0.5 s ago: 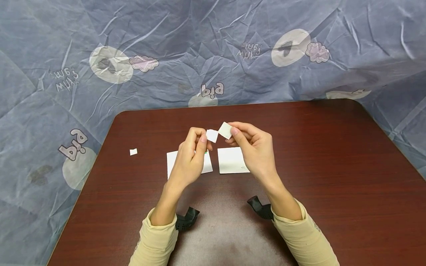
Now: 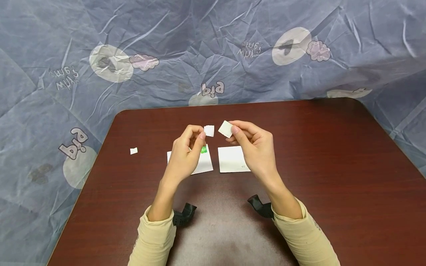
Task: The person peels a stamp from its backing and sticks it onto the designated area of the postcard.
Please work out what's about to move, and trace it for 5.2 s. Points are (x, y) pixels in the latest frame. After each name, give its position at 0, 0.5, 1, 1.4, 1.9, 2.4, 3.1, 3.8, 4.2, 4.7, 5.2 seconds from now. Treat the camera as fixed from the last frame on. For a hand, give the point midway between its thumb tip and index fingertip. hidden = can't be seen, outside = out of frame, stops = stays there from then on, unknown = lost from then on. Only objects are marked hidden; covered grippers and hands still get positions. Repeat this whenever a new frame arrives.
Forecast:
yellow stamp with white back: (226, 129) (225, 130) (224, 131) (223, 132) (222, 131) (223, 132) (223, 132) (223, 131) (220, 132) (218, 133) (212, 133)
small white backing paper: (209, 131) (193, 127) (176, 130) (161, 138) (149, 149) (143, 154) stops
left hand: (210, 135) (195, 133) (178, 135) (163, 142) (151, 151) (145, 157) (143, 141) (210, 139) (222, 141) (220, 139) (216, 136)
right hand: (234, 127) (233, 127) (233, 128) (232, 128) (231, 129) (231, 130) (231, 130) (231, 129) (229, 130) (224, 133) (219, 136)

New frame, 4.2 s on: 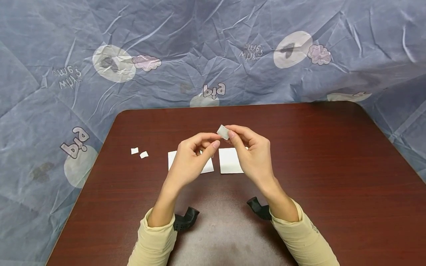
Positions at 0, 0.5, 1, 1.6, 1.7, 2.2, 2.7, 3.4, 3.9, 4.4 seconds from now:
yellow stamp with white back: (223, 132) (220, 133) (215, 133) (218, 136) (218, 137) (218, 139) (217, 149) (236, 129) (242, 128) (247, 127)
left hand: (224, 141) (223, 139) (218, 137) (216, 138) (216, 139) (216, 140) (220, 145) (240, 145) (250, 170) unknown
right hand: (232, 131) (226, 134) (221, 136) (220, 137) (220, 137) (219, 140) (221, 148) (244, 129) (250, 127) (255, 126)

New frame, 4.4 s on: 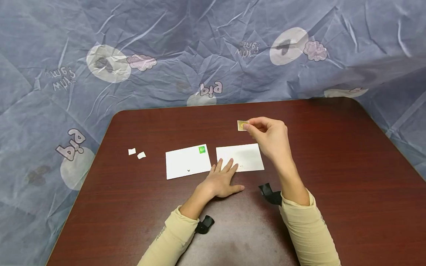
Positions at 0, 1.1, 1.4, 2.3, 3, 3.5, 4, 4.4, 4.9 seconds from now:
yellow stamp with white back: (243, 126) (252, 141) (253, 143) (255, 148) stops
right hand: (251, 125) (260, 142) (261, 144) (261, 145) (261, 145) stops

